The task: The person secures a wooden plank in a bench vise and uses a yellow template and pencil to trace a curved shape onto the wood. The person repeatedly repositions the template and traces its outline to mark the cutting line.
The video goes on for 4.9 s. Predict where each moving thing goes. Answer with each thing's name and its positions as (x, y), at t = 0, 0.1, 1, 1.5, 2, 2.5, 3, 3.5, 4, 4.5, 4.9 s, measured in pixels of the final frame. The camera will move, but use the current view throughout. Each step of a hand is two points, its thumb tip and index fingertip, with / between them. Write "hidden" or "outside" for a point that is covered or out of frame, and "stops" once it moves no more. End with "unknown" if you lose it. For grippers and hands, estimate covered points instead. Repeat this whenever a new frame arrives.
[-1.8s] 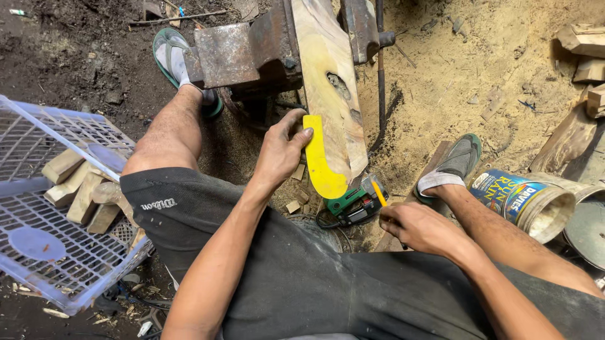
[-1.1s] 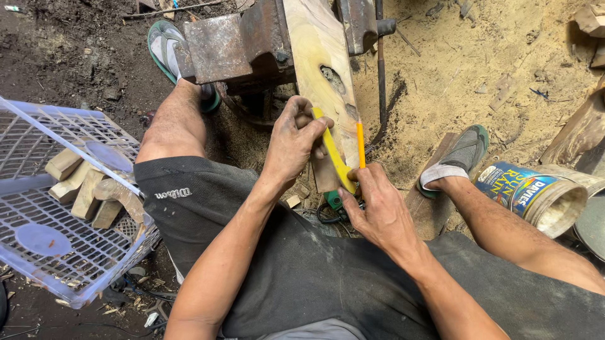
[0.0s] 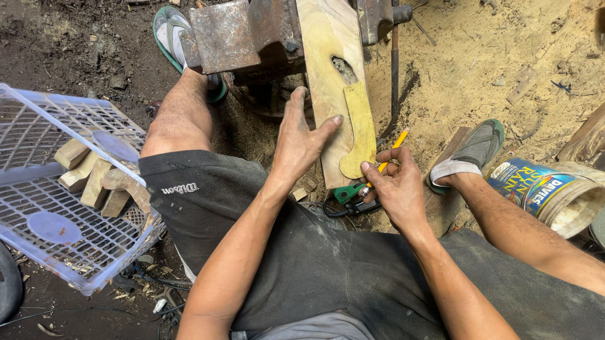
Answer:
yellow curved template: (361, 134) (361, 133) (361, 136) (360, 134) (360, 134) (438, 109) (417, 86) (342, 128) (346, 138) (345, 134) (347, 131)
yellow pencil: (386, 162) (386, 161) (387, 160) (390, 152) (389, 155) (477, 127) (448, 106) (372, 143) (371, 150) (373, 148) (376, 144)
left hand: (342, 117)/(304, 83) (346, 121)/(306, 85) (352, 127)/(315, 86) (351, 126)/(314, 85) (349, 122)/(306, 81) (330, 131)/(334, 131) (309, 128)/(308, 122) (335, 115)/(304, 83) (332, 133)/(292, 98) (341, 126)/(313, 97) (342, 122)/(314, 97)
right hand: (365, 164)/(379, 159) (365, 164)/(379, 159) (364, 168)/(378, 161) (362, 169)/(377, 161) (371, 164)/(378, 155) (461, 132)/(467, 119) (424, 120)/(432, 102) (351, 159)/(360, 149) (351, 171)/(359, 150) (352, 167)/(362, 148) (354, 165)/(366, 146)

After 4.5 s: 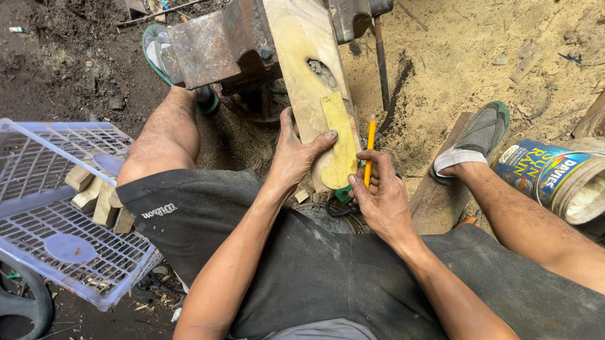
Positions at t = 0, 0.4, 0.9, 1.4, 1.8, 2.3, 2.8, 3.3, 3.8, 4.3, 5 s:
yellow pencil: (370, 153) (374, 148) (371, 148) (371, 148) (371, 148) (386, 143) (390, 136) (375, 152) stops
right hand: (349, 175)/(359, 155) (352, 172)/(363, 151) (351, 172)/(359, 151) (352, 172)/(359, 150) (351, 173)/(360, 151) (370, 162)/(374, 146) (369, 163)/(376, 145) (353, 174)/(365, 161) stops

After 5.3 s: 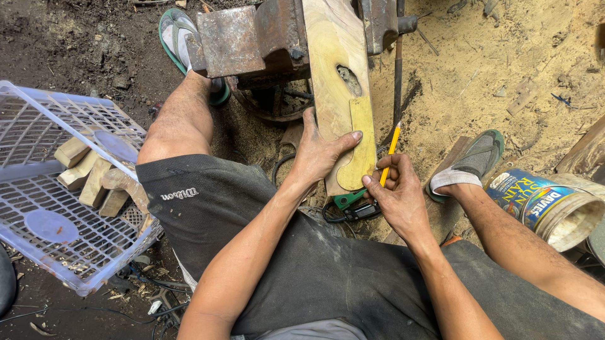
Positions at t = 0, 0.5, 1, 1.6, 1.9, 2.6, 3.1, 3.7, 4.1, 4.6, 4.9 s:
yellow curved template: (361, 145) (362, 145) (361, 145) (363, 147) (377, 141) (329, 156) (332, 150) stops
yellow pencil: (389, 157) (389, 157) (389, 157) (388, 159) (395, 158) (362, 160) (395, 154) stops
left hand: (357, 133)/(328, 110) (357, 133)/(328, 109) (358, 134)/(326, 109) (340, 104)/(315, 92) (319, 79)/(319, 72) (330, 148)/(327, 140) (326, 145)/(324, 134) (329, 144)/(323, 137) stops
right hand: (365, 179)/(378, 167) (365, 180)/(378, 167) (365, 179)/(378, 168) (370, 179)/(378, 164) (385, 174)/(387, 164) (344, 187)/(351, 175) (363, 181)/(381, 155) stops

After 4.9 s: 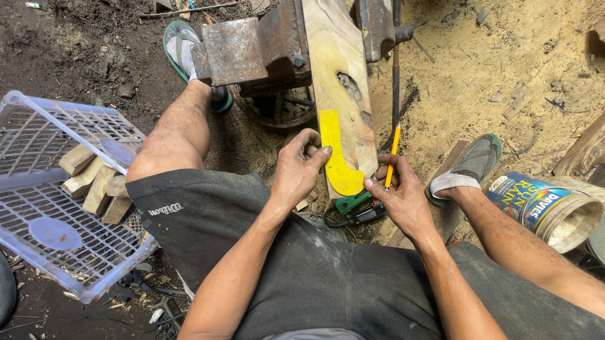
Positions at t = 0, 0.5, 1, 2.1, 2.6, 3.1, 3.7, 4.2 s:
yellow pencil: (392, 158) (392, 157) (397, 155) (415, 62) (333, 69) (362, 61) (415, 33) (417, 49)
left hand: (328, 150)/(323, 146) (328, 149)/(323, 146) (328, 118)/(319, 114) (328, 99)/(316, 87) (327, 104)/(319, 85) (327, 104)/(316, 81) (317, 97)/(320, 84) (312, 102)/(310, 103)
right hand: (366, 182)/(379, 159) (366, 183)/(379, 160) (373, 169)/(382, 154) (400, 91)/(394, 78) (349, 86)/(339, 79) (364, 98)/(346, 85) (395, 94)/(384, 88) (395, 99)/(385, 92)

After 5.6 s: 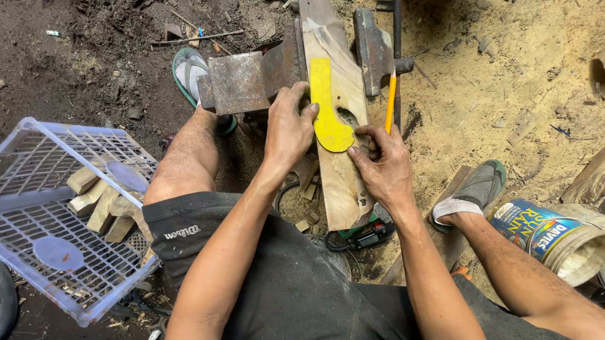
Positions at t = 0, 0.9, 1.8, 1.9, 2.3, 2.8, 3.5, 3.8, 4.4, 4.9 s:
yellow pencil: (390, 106) (385, 103) (387, 106) (387, 106) (391, 104) (395, 114) (389, 108) (388, 107) (407, 111) (407, 87)
left hand: (314, 104)/(307, 82) (313, 101)/(308, 88) (313, 101)/(310, 99) (313, 101)/(310, 98) (312, 101)/(308, 93) (310, 104)/(306, 89) (311, 108)/(305, 84) (318, 110)/(319, 95) (320, 140)/(313, 103) (323, 140)/(313, 104)
right hand: (350, 152)/(359, 132) (348, 148)/(356, 130) (351, 145)/(357, 130) (351, 145)/(356, 131) (351, 148)/(359, 128) (355, 148)/(361, 129) (345, 149)/(355, 132) (345, 149)/(353, 132) (353, 145)/(372, 113) (397, 94)/(386, 78)

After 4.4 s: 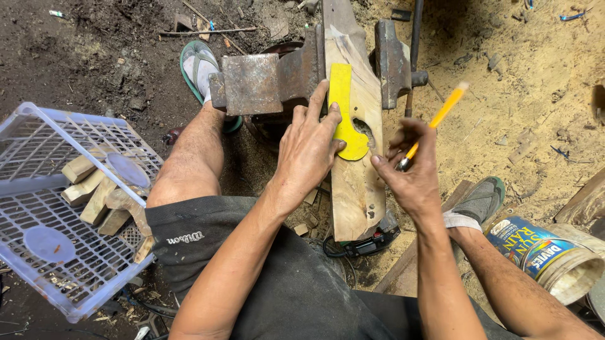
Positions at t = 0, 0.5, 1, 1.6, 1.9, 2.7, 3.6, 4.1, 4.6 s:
yellow curved template: (343, 114) (343, 115) (343, 116) (341, 115) (348, 117) (348, 106) (343, 37) (340, 38) (295, 39)
yellow pencil: (432, 127) (439, 103) (406, 129) (396, 135) (398, 140) (394, 134) (402, 135) (402, 137) (460, 152)
left hand: (338, 148)/(334, 109) (340, 148)/(334, 110) (341, 150)/(335, 111) (343, 147)/(334, 111) (348, 147)/(341, 113) (350, 147)/(344, 126) (336, 55)/(336, 41) (329, 58)/(328, 46) (283, 58)/(294, 50)
right hand: (372, 156)/(395, 125) (429, 110)/(416, 92) (392, 129)/(389, 117) (372, 148)/(377, 134) (374, 153)/(380, 137) (371, 146)/(375, 131) (363, 152)/(381, 132) (365, 154)/(382, 134) (428, 147)/(447, 145)

